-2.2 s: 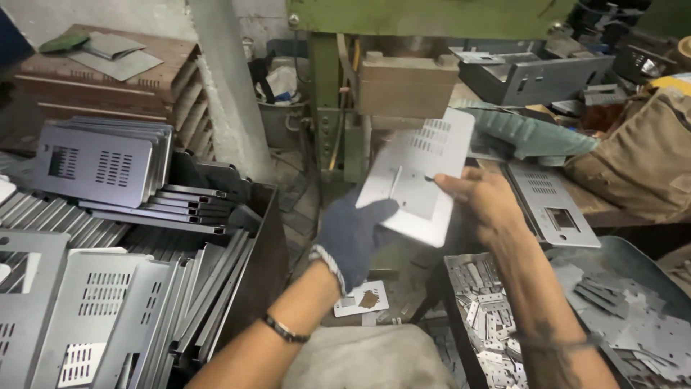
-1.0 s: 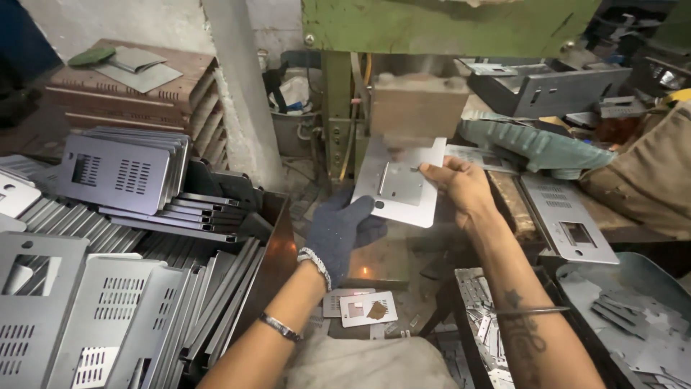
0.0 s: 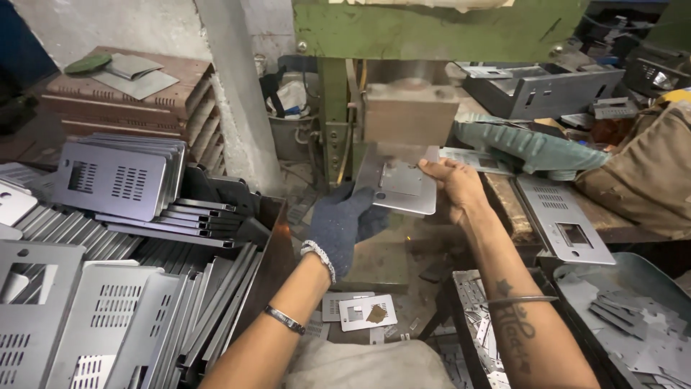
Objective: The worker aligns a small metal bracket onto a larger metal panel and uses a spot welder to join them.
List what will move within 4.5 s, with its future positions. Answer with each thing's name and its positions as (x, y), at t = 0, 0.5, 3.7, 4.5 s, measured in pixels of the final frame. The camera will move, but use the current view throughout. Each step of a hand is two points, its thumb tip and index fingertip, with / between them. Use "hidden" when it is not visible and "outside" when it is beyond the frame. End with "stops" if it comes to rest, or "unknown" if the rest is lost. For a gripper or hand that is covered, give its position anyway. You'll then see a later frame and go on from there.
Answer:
vented metal panel: (27, 316) (27, 316) (238, 329) (380, 281)
left hand: (367, 191)/(374, 189) (369, 186)/(376, 183) (191, 233)/(225, 245) (368, 348)/(373, 322)
right hand: (425, 162)/(425, 165) (424, 157)/(434, 163) (423, 286)/(411, 284) (391, 324)/(388, 298)

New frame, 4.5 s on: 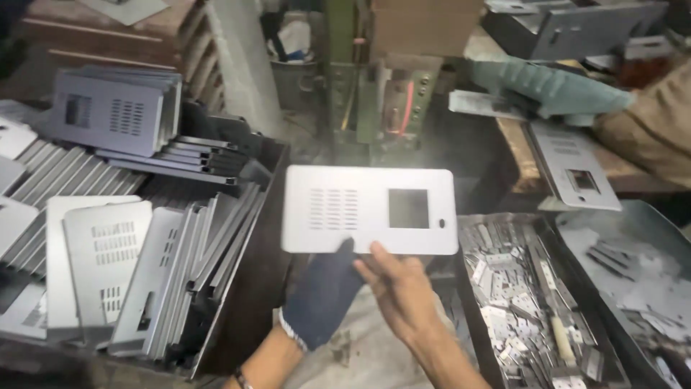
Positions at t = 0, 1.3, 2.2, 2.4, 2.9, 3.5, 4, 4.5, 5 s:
vented metal panel: (369, 211) (316, 182) (304, 175) (304, 176) (303, 174) (297, 169) (335, 130) (357, 93) (356, 94)
small metal hinge bracket: hidden (391, 198) (333, 195) (332, 196) (332, 195) (329, 188) (374, 144) (391, 99) (398, 108)
left hand: (356, 273)/(362, 251) (315, 210)/(328, 199) (299, 200)/(311, 185) (295, 198)/(308, 181) (295, 200)/(307, 183) (291, 192)/(301, 176) (331, 148)/(340, 143) (352, 101)/(356, 100) (351, 103)/(359, 104)
right hand: (378, 249)/(377, 229) (402, 203)/(402, 196) (370, 203)/(379, 192) (356, 218)/(354, 213) (356, 217)/(355, 210) (358, 211)/(353, 207) (407, 167)/(405, 163) (423, 115)/(421, 116) (424, 115)/(419, 115)

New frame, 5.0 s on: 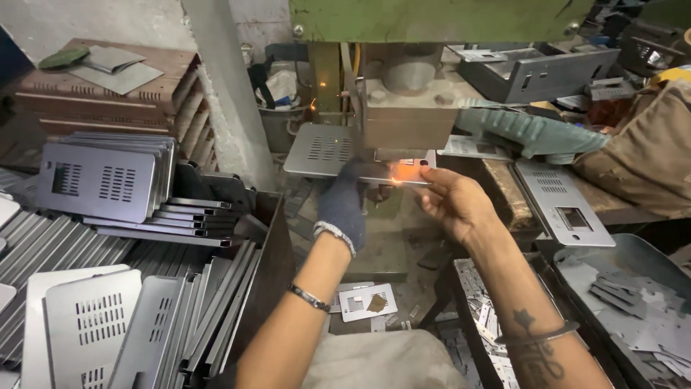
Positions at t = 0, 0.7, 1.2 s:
left hand: (355, 163)/(362, 162) (325, 158)/(328, 149) (324, 159)/(327, 150)
right hand: (427, 170)/(422, 169) (437, 170)/(435, 173) (442, 174)/(437, 174)

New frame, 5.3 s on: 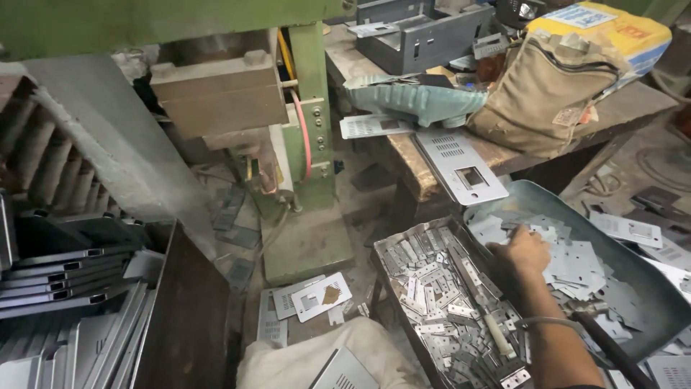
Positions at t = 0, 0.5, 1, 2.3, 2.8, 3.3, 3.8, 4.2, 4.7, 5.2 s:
vented metal panel: hidden hidden hidden (298, 280) (299, 279) (299, 278) (310, 232) (266, 173) (266, 183) (265, 176)
small metal hinge bracket: hidden hidden hidden (277, 309) (277, 307) (277, 305) (285, 253) hidden hidden hidden
small square metal plate: hidden (514, 234) (378, 252) (300, 313) (300, 313) (300, 311) (311, 262) (272, 181) (274, 185) (268, 183)
right hand: (488, 244)/(517, 233) (529, 245)/(534, 242) (393, 261)/(393, 250) (325, 288)/(323, 272) (325, 286)/(324, 275) (325, 286)/(325, 272) (342, 238)/(341, 225) (298, 157)/(299, 156) (293, 159)/(289, 153) (294, 155)/(297, 157)

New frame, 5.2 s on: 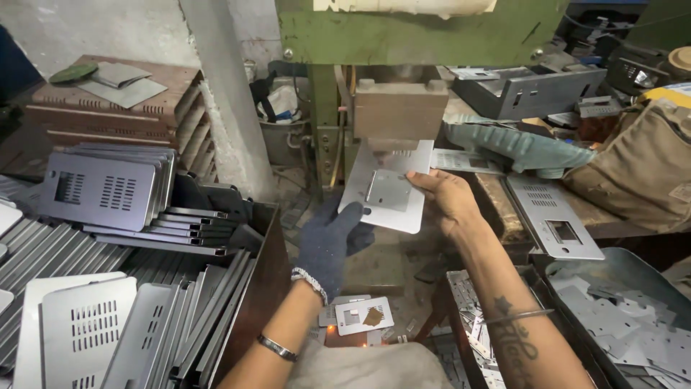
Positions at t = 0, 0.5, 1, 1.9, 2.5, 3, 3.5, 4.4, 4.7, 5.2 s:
vented metal panel: (389, 184) (387, 188) (387, 189) (387, 187) (447, 272) hidden hidden hidden hidden hidden
small square metal plate: (390, 190) (390, 188) (391, 188) (391, 184) (428, 300) hidden hidden hidden hidden hidden
vented metal panel: (145, 337) (145, 337) (145, 337) (145, 337) (145, 337) (145, 337) outside (295, 278) (297, 284) (288, 250)
left hand: (355, 205)/(356, 194) (358, 196)/(360, 190) (357, 197)/(360, 189) (359, 187)/(364, 182) (350, 280)/(360, 263) (133, 319)/(109, 301) (17, 280)/(18, 270) (281, 315)/(292, 289) (284, 316)/(305, 296) (284, 286)/(301, 262)
right hand: (413, 171)/(413, 173) (413, 168)/(409, 167) (415, 166)/(412, 167) (417, 165)/(411, 165) (473, 303)/(470, 280) unknown

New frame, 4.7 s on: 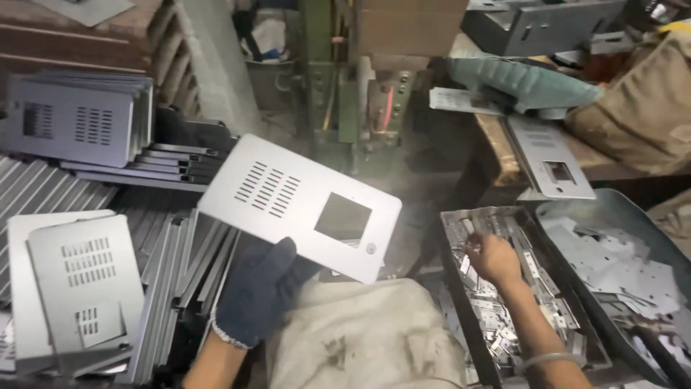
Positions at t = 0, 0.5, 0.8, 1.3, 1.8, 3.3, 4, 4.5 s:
small metal hinge bracket: hidden (478, 250) (379, 201) (324, 215) (317, 208) (329, 187) (377, 101) (380, 104)
vented metal panel: (300, 209) (290, 176) (292, 187) (292, 189) (284, 187) (292, 166) (344, 91) (344, 94)
left hand: (287, 241)/(307, 224) (285, 213)/(301, 191) (288, 221)/(301, 204) (286, 225)/(301, 212) (274, 217)/(292, 198) (282, 198)/(298, 178) (341, 117)/(343, 106) (340, 104)/(344, 105)
right hand: (462, 248)/(468, 238) (473, 254)/(477, 252) (391, 211)/(392, 201) (335, 226)/(336, 220) (359, 219)/(365, 209) (365, 207)/(357, 205) (414, 116)/(410, 118) (414, 113)/(410, 116)

